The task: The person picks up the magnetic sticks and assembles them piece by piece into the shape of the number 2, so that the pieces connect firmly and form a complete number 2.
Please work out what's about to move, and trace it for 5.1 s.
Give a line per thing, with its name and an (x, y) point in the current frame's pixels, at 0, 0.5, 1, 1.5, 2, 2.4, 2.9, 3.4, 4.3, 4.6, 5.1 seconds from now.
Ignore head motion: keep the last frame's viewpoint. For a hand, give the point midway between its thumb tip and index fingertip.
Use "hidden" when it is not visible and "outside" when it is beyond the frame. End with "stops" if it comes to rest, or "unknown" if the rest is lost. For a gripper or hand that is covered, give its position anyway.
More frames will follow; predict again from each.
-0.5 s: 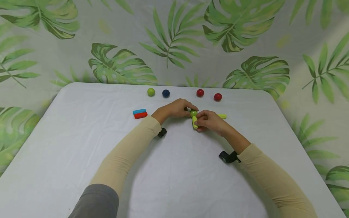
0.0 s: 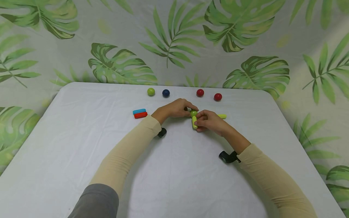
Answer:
left hand: (197, 113) (189, 108) (177, 112) (177, 111) (178, 111) (178, 111) (178, 111) (178, 111) (154, 89) (144, 87) (147, 89)
right hand: (197, 120) (198, 120) (199, 117) (198, 113) stops

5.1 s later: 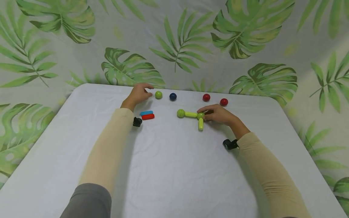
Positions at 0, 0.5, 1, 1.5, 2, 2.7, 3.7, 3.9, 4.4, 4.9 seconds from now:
green magnetic ball: (159, 95) (159, 94) (157, 97) (164, 95) (158, 121) (171, 135) (192, 134) (194, 133) (195, 133) (197, 133)
left hand: (155, 92) (164, 94) (162, 96) (169, 96) (162, 123) (175, 136) (194, 134) (196, 133) stops

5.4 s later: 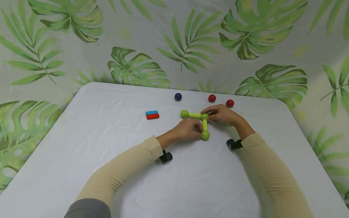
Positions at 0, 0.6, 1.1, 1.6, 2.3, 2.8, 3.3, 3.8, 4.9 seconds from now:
left hand: (203, 134) (201, 131) (192, 129) (162, 117) (134, 115) (138, 121) (140, 121) (146, 117) (157, 119)
right hand: (207, 116) (207, 116) (206, 116) (206, 116) (208, 133) (206, 135) (207, 133) stops

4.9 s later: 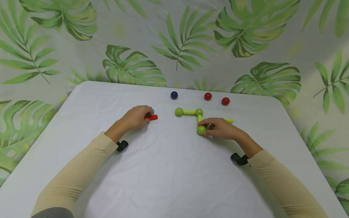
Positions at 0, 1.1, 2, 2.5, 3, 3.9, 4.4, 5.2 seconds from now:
red magnetic stick: (152, 117) (166, 123) (175, 133) (181, 131) (187, 130) (190, 129) stops
left hand: (154, 118) (168, 122) (178, 132) (183, 130) (189, 130) (192, 129) (192, 128) (190, 126)

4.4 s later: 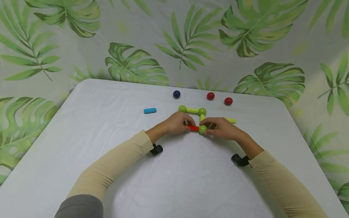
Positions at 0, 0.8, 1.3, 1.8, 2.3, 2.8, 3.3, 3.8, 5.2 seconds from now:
dark blue magnetic ball: (177, 94) (177, 94) (177, 94) (177, 94) (177, 94) (177, 94) (177, 94) (175, 96) (170, 110)
left hand: (194, 128) (192, 126) (175, 117) (162, 107) (167, 100) (173, 96) (177, 94) (179, 96) (174, 110)

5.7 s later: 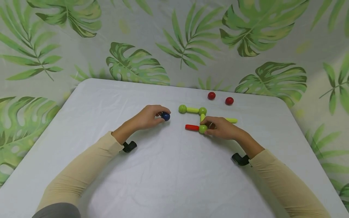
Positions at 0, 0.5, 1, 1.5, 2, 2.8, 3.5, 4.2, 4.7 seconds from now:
dark blue magnetic ball: (166, 117) (166, 121) (169, 124) (175, 124) (178, 125) stops
left hand: (170, 117) (170, 121) (172, 124) (178, 125) (180, 125) (182, 124) stops

